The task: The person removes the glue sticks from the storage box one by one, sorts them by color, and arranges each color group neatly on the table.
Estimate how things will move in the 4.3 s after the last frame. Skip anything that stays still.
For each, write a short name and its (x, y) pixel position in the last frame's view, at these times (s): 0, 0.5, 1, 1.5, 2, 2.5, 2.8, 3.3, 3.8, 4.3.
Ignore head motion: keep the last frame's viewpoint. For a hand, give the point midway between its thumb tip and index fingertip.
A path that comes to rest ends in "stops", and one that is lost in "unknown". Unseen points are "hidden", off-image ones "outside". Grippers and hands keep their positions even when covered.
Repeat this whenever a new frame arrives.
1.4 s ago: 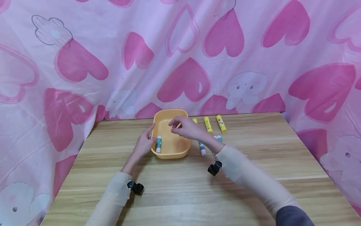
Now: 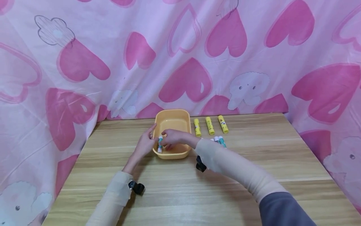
white and teal glue stick: (160, 144) (160, 146) (163, 143) (169, 140) (178, 137) (189, 137) (197, 138) (211, 138) (224, 138) (230, 140)
right hand: (160, 140) (156, 146) (159, 144) (165, 137) (174, 133) (186, 133) (194, 133) (210, 133) (224, 133) (230, 135)

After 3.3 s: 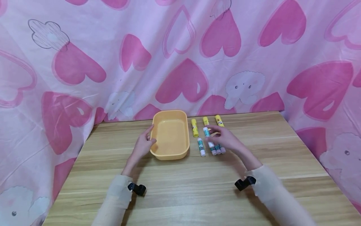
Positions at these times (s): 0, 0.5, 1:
white and teal glue stick: (208, 137) (221, 137) (227, 139)
right hand: (206, 133) (221, 133) (227, 135)

